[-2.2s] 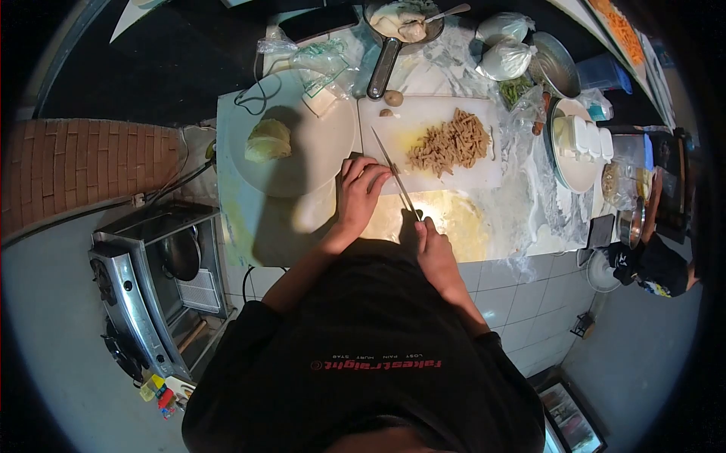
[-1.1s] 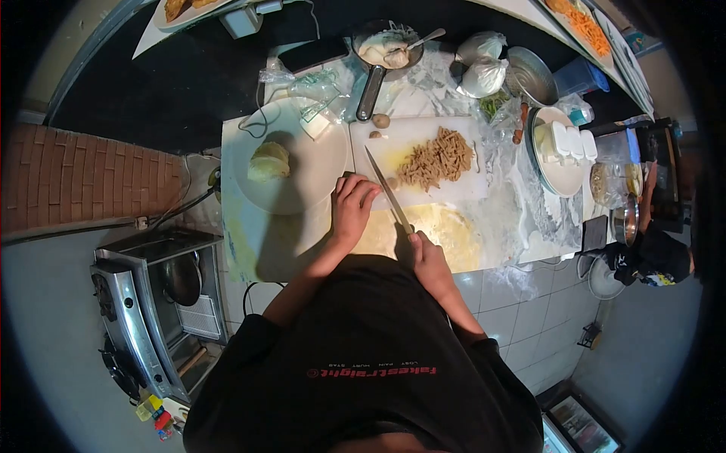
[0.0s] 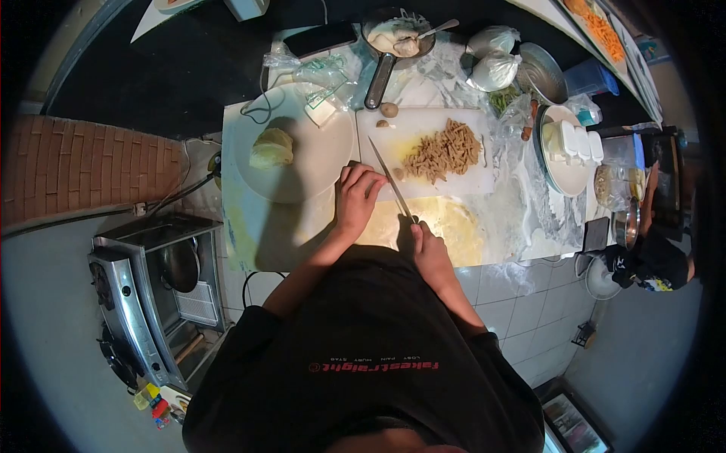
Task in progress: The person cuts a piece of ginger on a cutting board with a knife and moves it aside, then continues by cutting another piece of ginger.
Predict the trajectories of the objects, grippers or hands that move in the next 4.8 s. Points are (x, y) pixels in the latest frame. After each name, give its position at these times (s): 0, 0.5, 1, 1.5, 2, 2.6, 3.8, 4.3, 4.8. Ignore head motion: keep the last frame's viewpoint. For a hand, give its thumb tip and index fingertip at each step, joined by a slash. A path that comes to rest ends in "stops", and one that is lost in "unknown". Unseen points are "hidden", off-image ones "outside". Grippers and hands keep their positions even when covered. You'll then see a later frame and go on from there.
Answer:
kitchen knife with black handle: (395, 188) (393, 187) (398, 193) (417, 190) (414, 195) (411, 186) (403, 192) (405, 193) (418, 194)
small piece of ginger: (386, 179) (385, 178) (383, 176) (393, 178) (390, 167) (387, 170) (377, 165) (377, 165) (394, 170)
left hand: (383, 182)/(380, 180) (382, 181)/(380, 179) (379, 179)/(378, 175) (398, 188)/(393, 172) (385, 174)/(387, 166) (391, 175)/(389, 164) (370, 171)/(374, 166) (366, 172)/(362, 168) (394, 172)/(393, 168)
right hand: (414, 226)/(417, 231) (413, 223)/(414, 226) (417, 223)/(418, 227) (437, 229)/(432, 236) (433, 229)/(428, 236) (430, 223)/(425, 226) (421, 227)/(416, 228) (423, 227)/(418, 230) (435, 229)/(430, 231)

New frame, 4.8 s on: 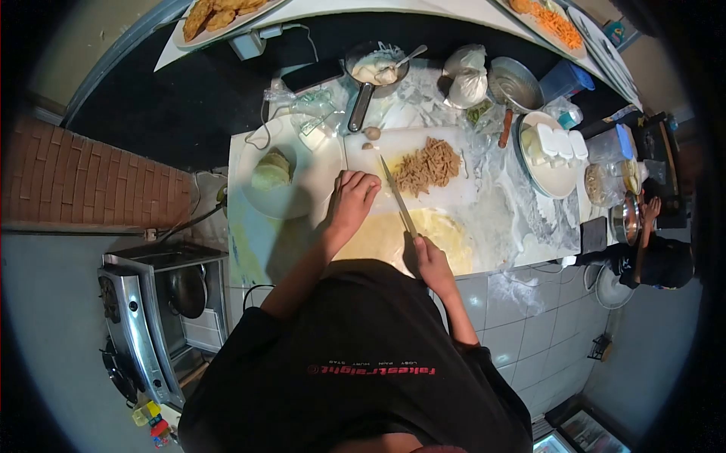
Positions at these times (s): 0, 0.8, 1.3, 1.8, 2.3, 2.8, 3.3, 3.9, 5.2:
kitchen knife with black handle: (402, 205) (395, 205) (391, 200) stops
left hand: (377, 186)/(376, 183) (371, 191)/(367, 182) (376, 201)/(372, 186) (374, 204)/(372, 187) (375, 204)/(372, 188) (374, 203)/(372, 188) (373, 203)/(372, 188) (372, 203)/(372, 189) (368, 188)/(366, 180)
right hand: (418, 236)/(416, 241) (409, 238)/(412, 239) (408, 235)/(412, 238) (407, 236)/(413, 242) (403, 237)/(408, 242) (402, 236)/(406, 241) (403, 232)/(407, 240) (401, 234)/(407, 239) (406, 241)/(414, 242)

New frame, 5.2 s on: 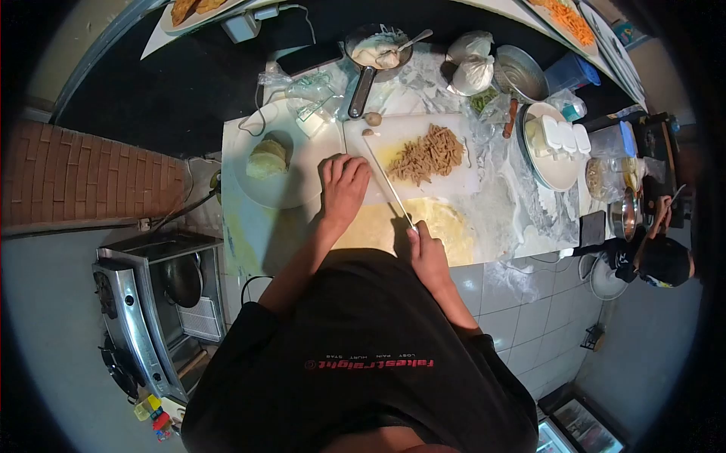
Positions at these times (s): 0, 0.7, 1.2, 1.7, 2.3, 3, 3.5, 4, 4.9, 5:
left hand: (369, 176)/(367, 169) (374, 184)/(371, 174) (372, 192)/(372, 182) (376, 202)/(376, 186) (380, 204)/(379, 184) (380, 203)/(379, 183) (379, 202)/(378, 182) (378, 202)/(378, 179) stops

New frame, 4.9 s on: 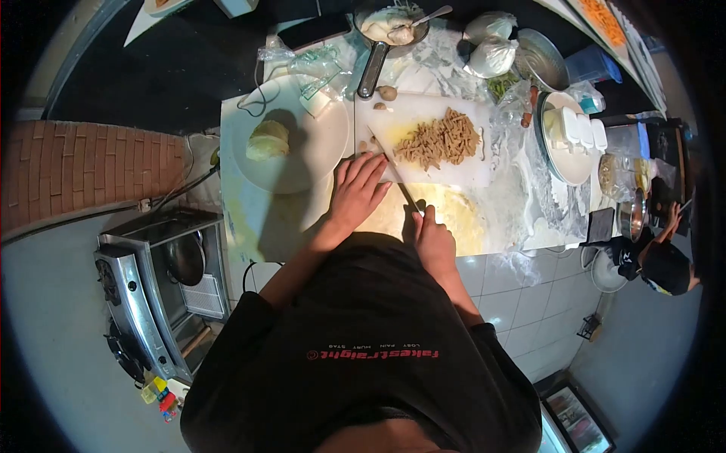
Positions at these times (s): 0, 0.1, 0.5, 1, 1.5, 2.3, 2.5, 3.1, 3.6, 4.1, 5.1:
kitchen knife with black handle: (397, 177) (401, 178) (423, 172) (413, 184) (410, 182) (405, 178) (403, 175) (399, 172) (397, 171) (414, 168) (395, 170)
small slice of ginger: (372, 140) (373, 141) (377, 142) (381, 143) (386, 144) (384, 150) stops
left hand: (388, 185)/(383, 161) (388, 184)/(385, 161) (387, 164)/(390, 156) (370, 137)/(372, 125) (382, 152)/(388, 146) (383, 177)/(383, 155) stops
right hand: (416, 215)/(427, 218) (420, 214)/(432, 217) (435, 222)/(439, 223) (431, 227)/(435, 227) (426, 227)/(428, 226) (423, 222)/(429, 227) (421, 218)/(428, 223) (417, 213)/(424, 217) (413, 209)/(426, 211) (427, 212)/(428, 215) (410, 209)/(420, 212)

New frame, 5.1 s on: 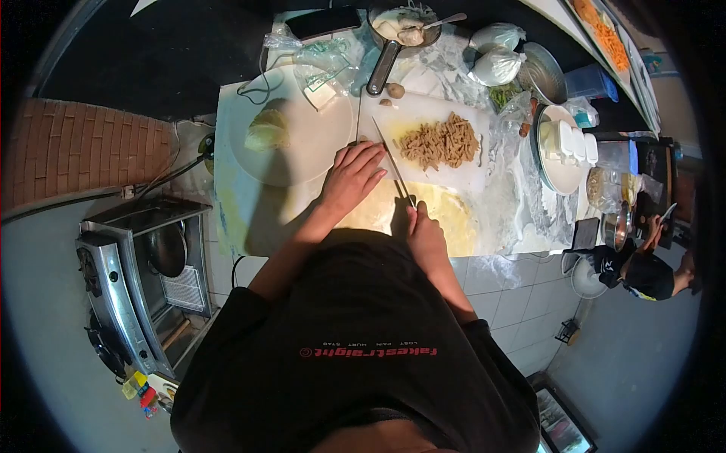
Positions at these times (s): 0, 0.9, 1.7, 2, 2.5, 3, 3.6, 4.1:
kitchen knife with black handle: (396, 169) (411, 173) (405, 175) (403, 177) (393, 182) (405, 179) stops
left hand: (383, 173)/(384, 151) (389, 155)/(387, 148) (379, 159)/(377, 155) (380, 163)/(380, 158) (370, 165)/(370, 158) (380, 159)/(378, 155) stops
right hand: (409, 209)/(418, 212) (424, 218)/(429, 224) (421, 220)/(424, 225) (419, 222)/(421, 225) (411, 223)/(414, 227) (422, 223)/(423, 229) stops

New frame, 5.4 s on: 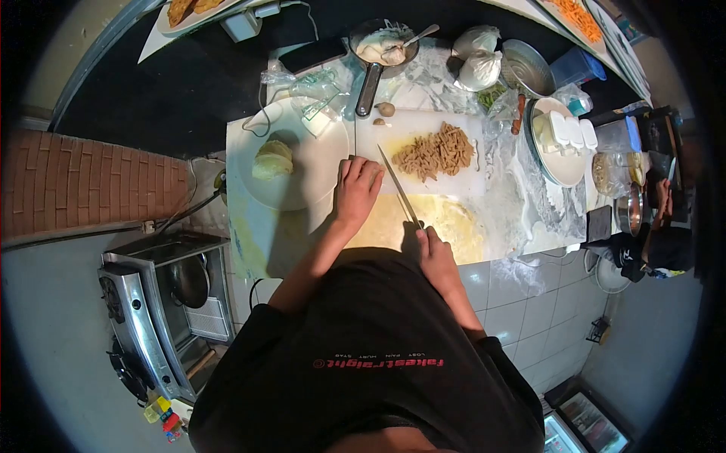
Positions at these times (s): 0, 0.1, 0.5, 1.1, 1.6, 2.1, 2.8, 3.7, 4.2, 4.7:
small slice of ginger: (383, 170) (384, 169) (385, 169) (384, 169) (384, 169) (384, 171) (384, 171) (370, 177) (384, 170) (383, 168)
right hand: (420, 232)/(424, 239) (420, 230)/(423, 237) (417, 228)/(421, 235) (414, 222)/(421, 225) (419, 223)/(425, 225) (417, 225)/(421, 230) (414, 221)/(422, 220) (418, 225)/(419, 227) (423, 229)/(425, 231) (420, 227)/(424, 230)

